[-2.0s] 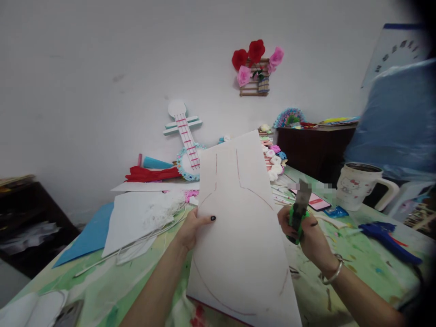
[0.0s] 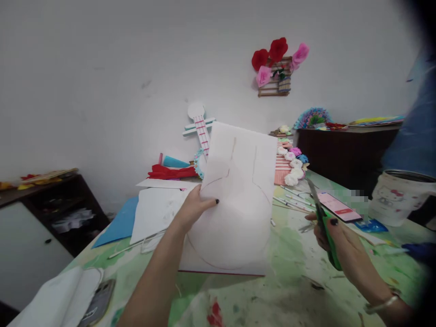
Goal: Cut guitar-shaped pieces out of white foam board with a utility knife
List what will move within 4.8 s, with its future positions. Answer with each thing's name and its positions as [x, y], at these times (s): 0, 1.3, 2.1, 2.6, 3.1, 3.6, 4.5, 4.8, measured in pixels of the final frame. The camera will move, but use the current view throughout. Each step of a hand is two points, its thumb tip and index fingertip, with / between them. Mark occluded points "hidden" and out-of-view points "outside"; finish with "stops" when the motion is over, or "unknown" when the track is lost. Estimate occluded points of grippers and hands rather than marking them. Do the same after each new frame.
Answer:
white foam board with guitar outline: [235, 204] [224, 229] [220, 226] stops
green and black utility knife: [326, 227] [241, 222] [238, 218] [239, 217] [244, 219] [244, 216] [249, 219] [251, 219]
left hand: [219, 199]/[214, 186] [213, 215]/[211, 208] [211, 215]/[206, 213] [212, 216]/[205, 215] stops
right hand: [324, 217]/[308, 218] [242, 238]/[242, 216] [240, 235]/[238, 216] [243, 235]/[241, 227] [249, 238]/[248, 232] [246, 231]/[245, 220] [251, 231]/[250, 227] [254, 231]/[252, 229]

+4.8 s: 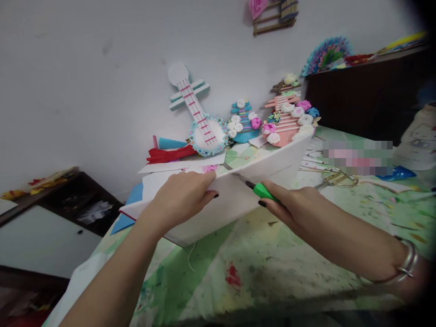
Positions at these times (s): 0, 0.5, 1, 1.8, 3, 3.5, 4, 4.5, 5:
green and black utility knife: [259, 189] [262, 191] [263, 191] [265, 190] [272, 195] [264, 188] [256, 182] [262, 187] [263, 188]
left hand: [213, 191]/[203, 192] [215, 192]/[205, 192] [213, 191]/[204, 192] [213, 189]/[203, 189] [211, 190]/[204, 189] [228, 181]/[217, 182] [227, 180]/[216, 181] stops
right hand: [263, 201]/[261, 199] [267, 202]/[263, 201] [269, 202]/[266, 202] [269, 202]/[267, 198] [273, 203]/[268, 206] [269, 196]/[264, 197] [258, 188]/[257, 193] [265, 194]/[262, 197] [266, 196]/[264, 199]

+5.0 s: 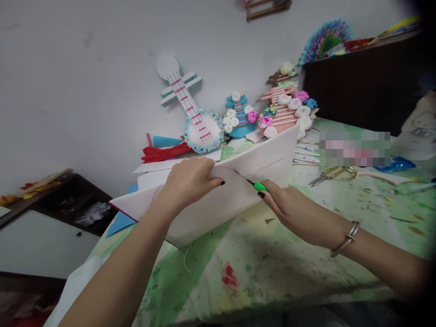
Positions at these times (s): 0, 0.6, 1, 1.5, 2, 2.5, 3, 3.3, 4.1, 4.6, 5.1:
white foam board with guitar outline: [221, 195] [220, 195] [221, 196] [221, 197] [216, 196] [219, 194] [225, 178] [252, 114] [265, 137] [285, 144] [281, 144]
green and black utility knife: [258, 186] [261, 188] [263, 189] [265, 190] [290, 206] [311, 184] [312, 176] [377, 65] [345, 23] [341, 22] [317, 20]
left hand: [221, 179]/[207, 179] [220, 179]/[207, 178] [220, 179]/[207, 178] [220, 179]/[208, 178] [218, 174]/[206, 174] [219, 175]/[206, 176] [218, 168]/[207, 170] [224, 136]/[214, 143] [234, 160]/[236, 165] outside/[247, 12] outside/[246, 16]
right hand: [261, 195]/[259, 197] [265, 198]/[263, 199] [266, 197]/[264, 196] [268, 198]/[265, 196] [287, 215]/[282, 208] [305, 164]/[303, 148] [308, 156]/[311, 134] [377, 47]/outside [385, 67]/outside [365, 69]/outside [342, 75]/outside

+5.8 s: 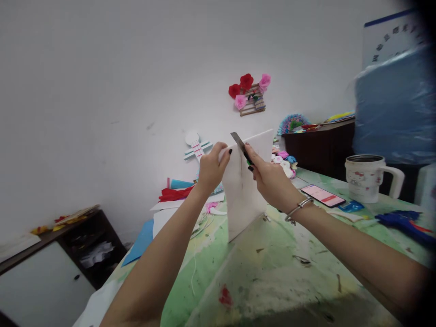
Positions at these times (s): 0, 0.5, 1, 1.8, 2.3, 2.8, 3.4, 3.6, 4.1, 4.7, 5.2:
green and black utility knife: [247, 156] [245, 157] [246, 155] [238, 156] [246, 163] [246, 171] [248, 181] [248, 183] [246, 194] [246, 197] [247, 201]
right hand: [256, 169]/[246, 144] [254, 170]/[244, 145] [255, 170]/[246, 147] [248, 169]/[237, 147] [253, 175]/[243, 156] [254, 183]/[244, 164] [257, 194]/[247, 175] [256, 198]/[248, 178] [251, 205]/[244, 186] [253, 210]/[245, 192] [254, 211]/[245, 194]

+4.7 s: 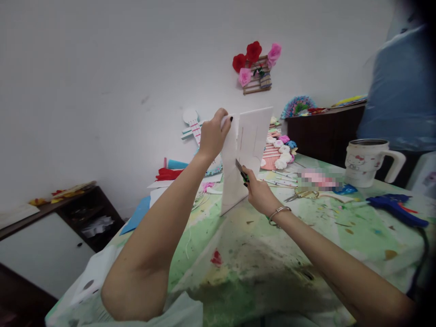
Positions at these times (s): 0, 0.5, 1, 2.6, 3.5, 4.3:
white foam board with guitar outline: [242, 162] [243, 162] [242, 162] hidden [234, 169] [241, 147]
green and black utility knife: [243, 174] [244, 177] [244, 174] [288, 157] [269, 159] [287, 157]
white foam board offcut: hidden hidden hidden [247, 151] [198, 216] [198, 216]
left hand: [231, 117]/[232, 118] [226, 118]/[227, 119] [235, 118]/[235, 119] [234, 185]/[232, 186] [227, 129]/[219, 97] [214, 114]/[208, 108]
right hand: [249, 187]/[242, 169] [249, 188]/[242, 171] [251, 185]/[243, 169] [276, 164]/[289, 142] [256, 157]/[264, 154] [279, 143]/[279, 147]

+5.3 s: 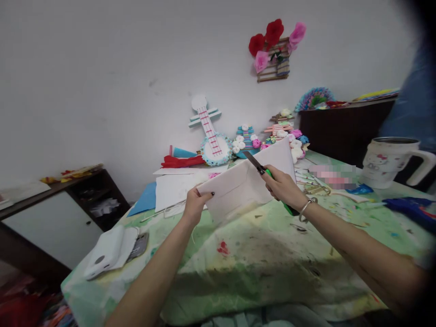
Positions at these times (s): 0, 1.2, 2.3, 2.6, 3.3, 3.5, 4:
white foam board with guitar outline: [247, 183] [252, 189] [253, 191] [253, 191] [252, 191] [251, 191] [256, 191]
green and black utility knife: [267, 174] [257, 173] [260, 181] [259, 184] [258, 188] [256, 184] [263, 190]
left hand: [216, 192]/[212, 185] [235, 194]/[231, 195] [236, 196]/[231, 196] stops
right hand: [262, 173]/[260, 177] [260, 176]/[264, 177] [262, 187]/[267, 188] [262, 189]/[267, 190] [262, 192]/[265, 193] [258, 188]/[262, 189] [264, 194]/[269, 195]

